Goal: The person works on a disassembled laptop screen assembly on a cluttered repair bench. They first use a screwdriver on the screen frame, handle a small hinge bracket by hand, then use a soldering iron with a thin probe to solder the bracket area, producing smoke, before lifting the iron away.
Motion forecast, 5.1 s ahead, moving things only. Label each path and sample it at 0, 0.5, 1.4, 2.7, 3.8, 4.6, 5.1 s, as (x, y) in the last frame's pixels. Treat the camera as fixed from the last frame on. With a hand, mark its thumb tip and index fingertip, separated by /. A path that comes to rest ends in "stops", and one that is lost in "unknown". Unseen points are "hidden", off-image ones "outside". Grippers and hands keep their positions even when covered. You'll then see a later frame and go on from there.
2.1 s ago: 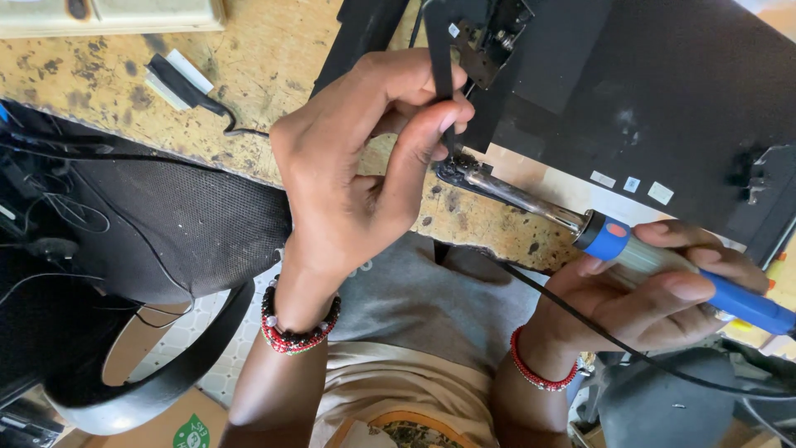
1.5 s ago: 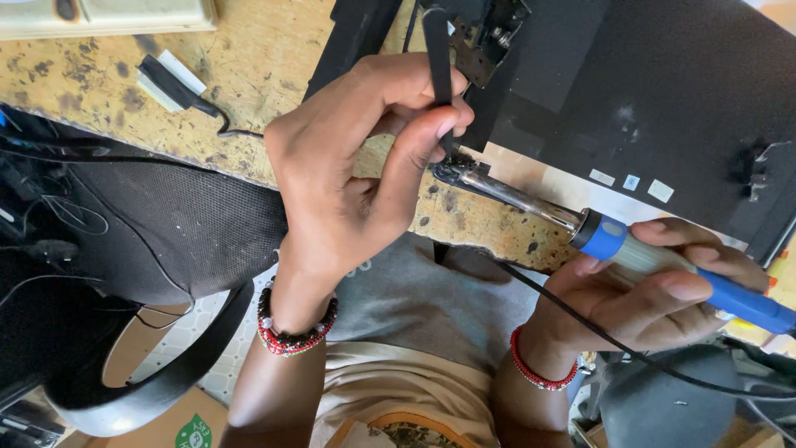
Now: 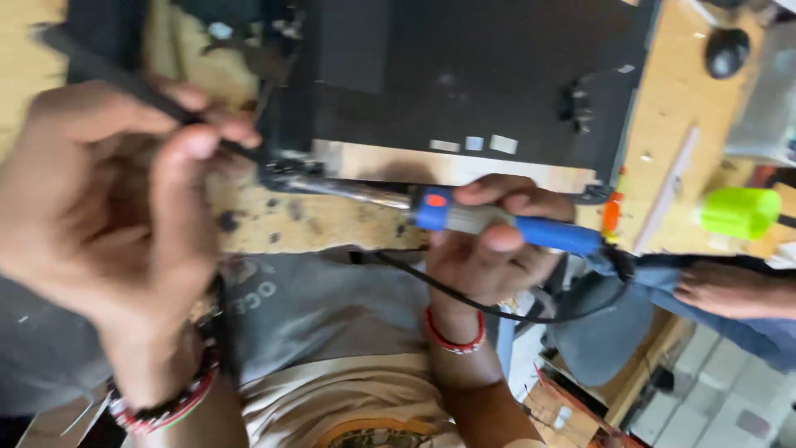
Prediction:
blue and grey soldering iron: (458, 215) (453, 216) (461, 209) (471, 210) (457, 235) stops
black tweezers: (155, 100) (220, 156) (172, 101) (147, 129) (146, 105) stops
left hand: (185, 118)/(170, 117) (232, 109)/(240, 99) (201, 116)/(194, 108) (165, 133)/(175, 130) (167, 124)/(168, 120) stops
right hand: (501, 235)/(514, 205) (486, 232)/(498, 207) (502, 227)/(520, 196) (499, 257)/(530, 240) (499, 257)/(514, 236) stops

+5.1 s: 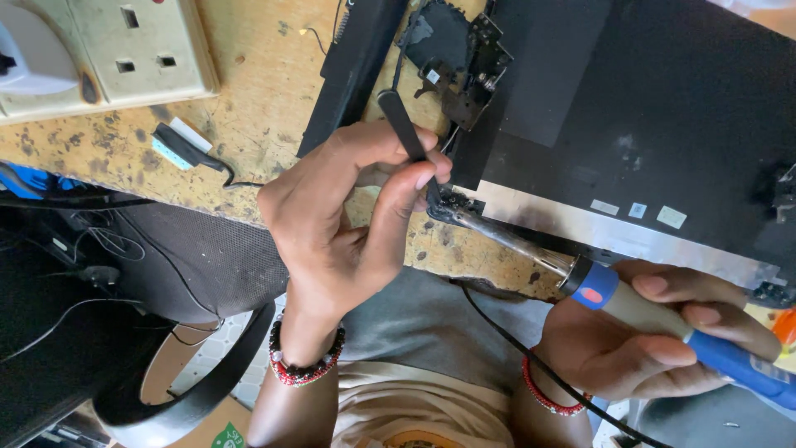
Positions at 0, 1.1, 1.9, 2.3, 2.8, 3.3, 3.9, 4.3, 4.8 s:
blue and grey soldering iron: (624, 302) (629, 302) (613, 291) outside (435, 419) (401, 415) (247, 362) (274, 290) (267, 280)
black tweezers: (410, 141) (416, 144) (453, 389) (490, 402) (541, 419) (597, 437) outside (746, 170) (633, 203)
left hand: (422, 158)/(423, 153) (428, 161)/(427, 152) (474, 374)/(483, 344) outside/(503, 324) outside/(453, 437) (445, 432)/(440, 420) (211, 428)/(233, 328) (233, 320)/(272, 270) (222, 306)/(268, 263)
right hand: (675, 340)/(704, 323) (686, 341)/(707, 328) (528, 357)/(539, 338) outside outside/(450, 446) outside outside (714, 151)/(756, 141) (576, 203)/(618, 193)

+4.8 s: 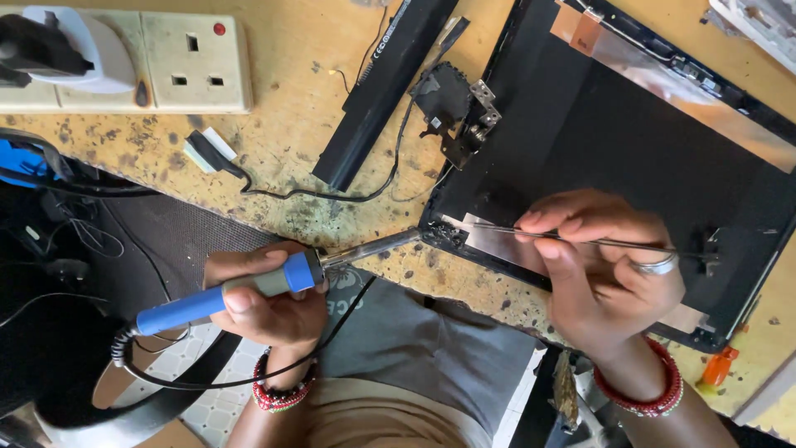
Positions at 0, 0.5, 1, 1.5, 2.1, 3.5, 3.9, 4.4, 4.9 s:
black tweezers: (587, 241) (540, 248) (532, 249) (533, 252) (535, 253) (529, 278) (521, 286) (518, 295) (517, 296)
right hand: (544, 238)/(576, 232) (509, 248)/(523, 242) (506, 247)/(518, 243) (502, 248)/(515, 243) (506, 254)/(516, 246) (498, 260)/(510, 270) (486, 267)/(499, 274) (487, 273)/(498, 285) (483, 271)/(497, 285)

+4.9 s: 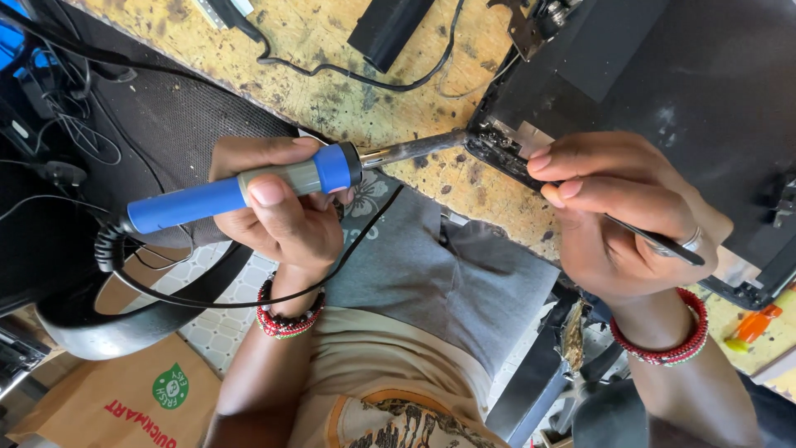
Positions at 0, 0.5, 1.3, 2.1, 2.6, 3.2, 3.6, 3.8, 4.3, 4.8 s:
blue and grey soldering iron: (303, 175) (305, 177) (306, 176) (309, 180) (306, 180) (312, 182) (307, 180) (306, 185) (302, 191) (301, 192)
black tweezers: (592, 208) (588, 208) (584, 211) (587, 214) (595, 212) (603, 192) (611, 181) (621, 180) (604, 150) (593, 138)
right hand: (552, 178)/(568, 194) (551, 175)/(565, 192) (547, 178)/(562, 197) (544, 181)/(562, 200) (553, 182)/(571, 197) (566, 176)/(580, 183) (567, 165)/(599, 176) (577, 165)/(611, 165) (570, 139)/(611, 143) (563, 130)/(606, 132)

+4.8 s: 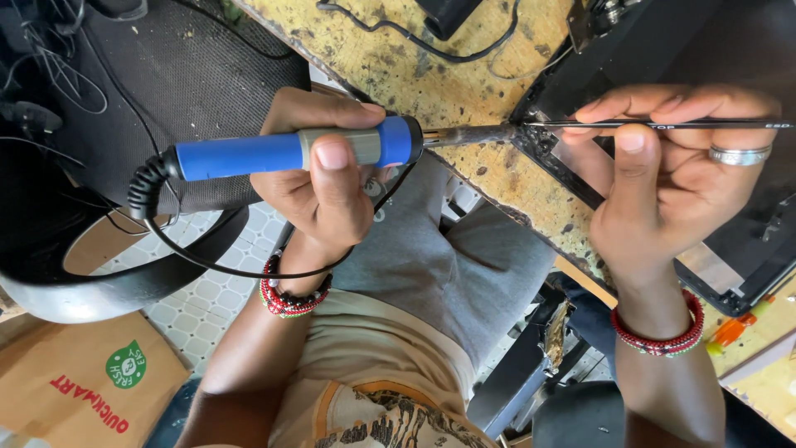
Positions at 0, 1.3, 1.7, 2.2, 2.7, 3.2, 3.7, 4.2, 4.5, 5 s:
right hand: (629, 114)/(673, 119) (611, 112)/(664, 121) (614, 114)/(667, 123) (619, 112)/(663, 121) (624, 117)/(671, 125) stops

